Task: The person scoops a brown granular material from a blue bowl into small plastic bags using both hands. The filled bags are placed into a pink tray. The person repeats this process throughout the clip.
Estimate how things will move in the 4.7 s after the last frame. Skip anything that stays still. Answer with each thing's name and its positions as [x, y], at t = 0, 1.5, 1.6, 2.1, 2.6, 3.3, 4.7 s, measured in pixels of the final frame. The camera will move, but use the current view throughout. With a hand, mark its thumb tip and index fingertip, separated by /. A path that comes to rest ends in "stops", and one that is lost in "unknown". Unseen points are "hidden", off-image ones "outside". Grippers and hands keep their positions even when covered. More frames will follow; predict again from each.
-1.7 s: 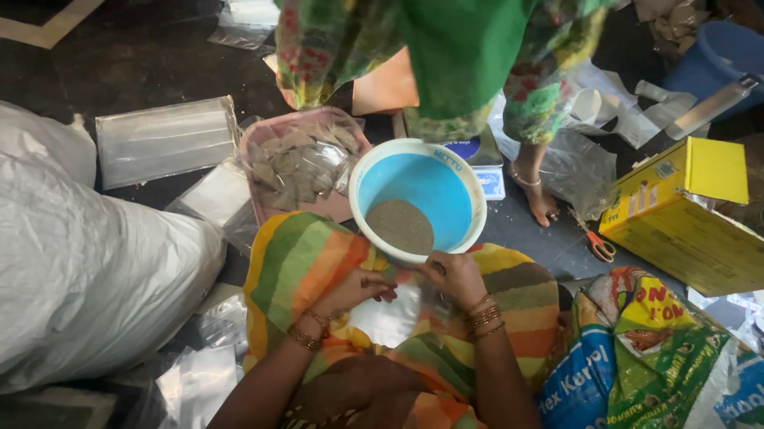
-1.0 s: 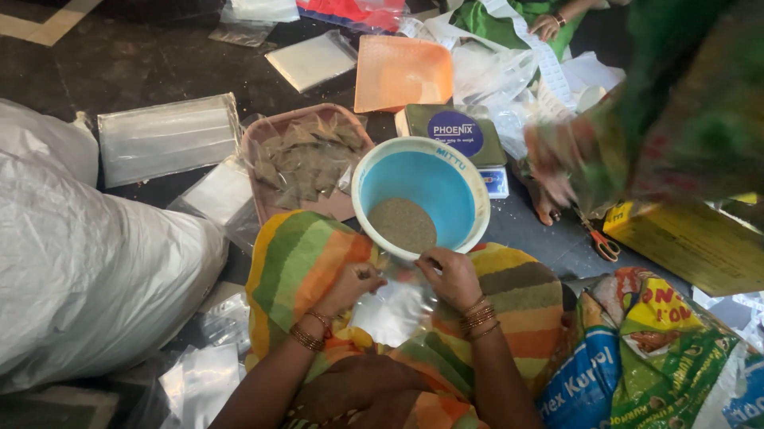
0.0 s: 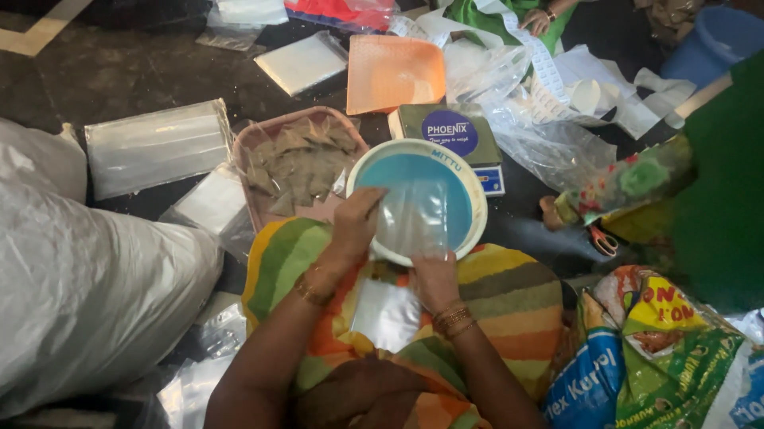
small clear plastic bag: [413, 219] [395, 202] [395, 203] [390, 204] [385, 215] [405, 217] [387, 218]
left hand: [377, 203]/[384, 188] [379, 190]/[389, 185] [379, 190]/[389, 184] [382, 189]/[389, 181] [381, 184]/[390, 179] [394, 202]/[403, 194] [388, 201]/[393, 203]
right hand: [411, 267]/[410, 254] [360, 237]/[363, 231] [360, 237]/[363, 231] [363, 235]/[365, 230] [380, 201]/[377, 206] [425, 151]/[415, 155] [372, 234]/[375, 227]

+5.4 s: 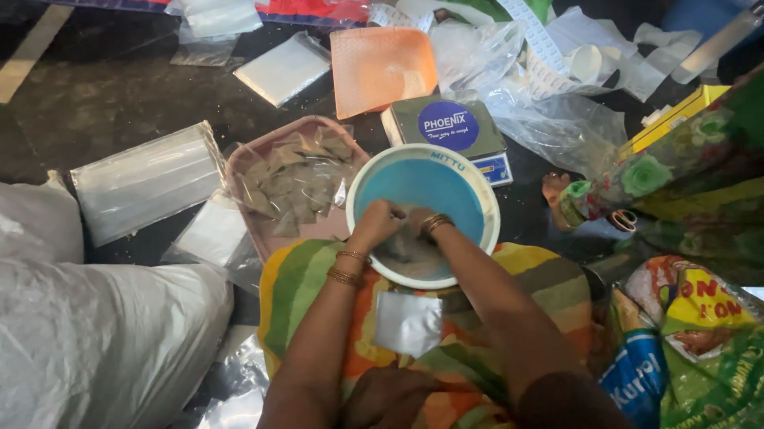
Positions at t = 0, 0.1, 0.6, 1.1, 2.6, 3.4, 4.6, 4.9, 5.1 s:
small clear plastic bag: [400, 232] [403, 230] [410, 224] [411, 216] [412, 220] [407, 211] [420, 196] [408, 184] [365, 164]
left hand: [401, 218]/[406, 212] [403, 215]/[407, 208] [402, 207]/[407, 195] [401, 205]/[405, 193] [403, 204]/[408, 196] [395, 189]/[402, 174] [417, 186]/[415, 179] [387, 169]/[392, 169] [339, 159]/[346, 153]
right hand: [392, 223]/[401, 220] [395, 204]/[405, 210] [424, 151]/[414, 162] [426, 148]/[410, 170] [405, 184]/[404, 181] [415, 204]/[418, 200] [436, 160]/[434, 154] [431, 161]/[430, 162] [414, 186]/[414, 185]

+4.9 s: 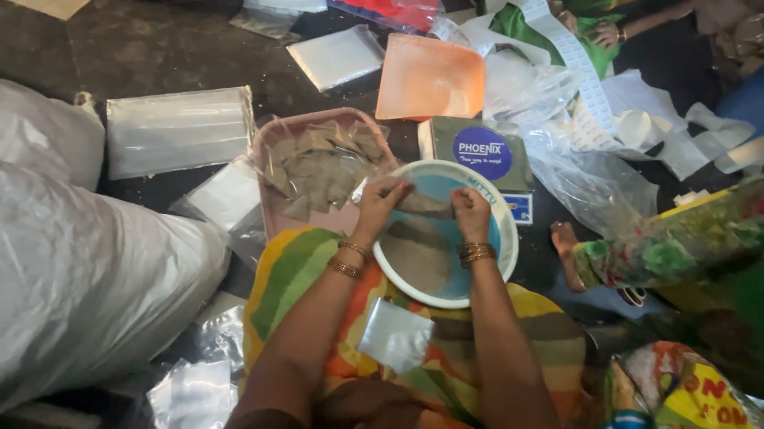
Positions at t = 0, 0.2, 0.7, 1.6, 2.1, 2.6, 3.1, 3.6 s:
small clear plastic bag: [424, 201] [387, 171] [348, 172] [332, 172] stops
left hand: [408, 183]/[413, 184] [363, 161]/[371, 156] [357, 160]/[350, 161] [341, 168]/[324, 163] [359, 181]/[359, 173] [391, 313]/[399, 293] [404, 333]/[404, 327] [411, 342]/[406, 335]
right hand: [453, 186]/[452, 187] [429, 206]/[430, 205] [424, 216]/[425, 217] [419, 216]/[420, 215] [421, 212]/[419, 210] [444, 273]/[443, 272] [451, 271]/[450, 272] [451, 272]/[450, 273]

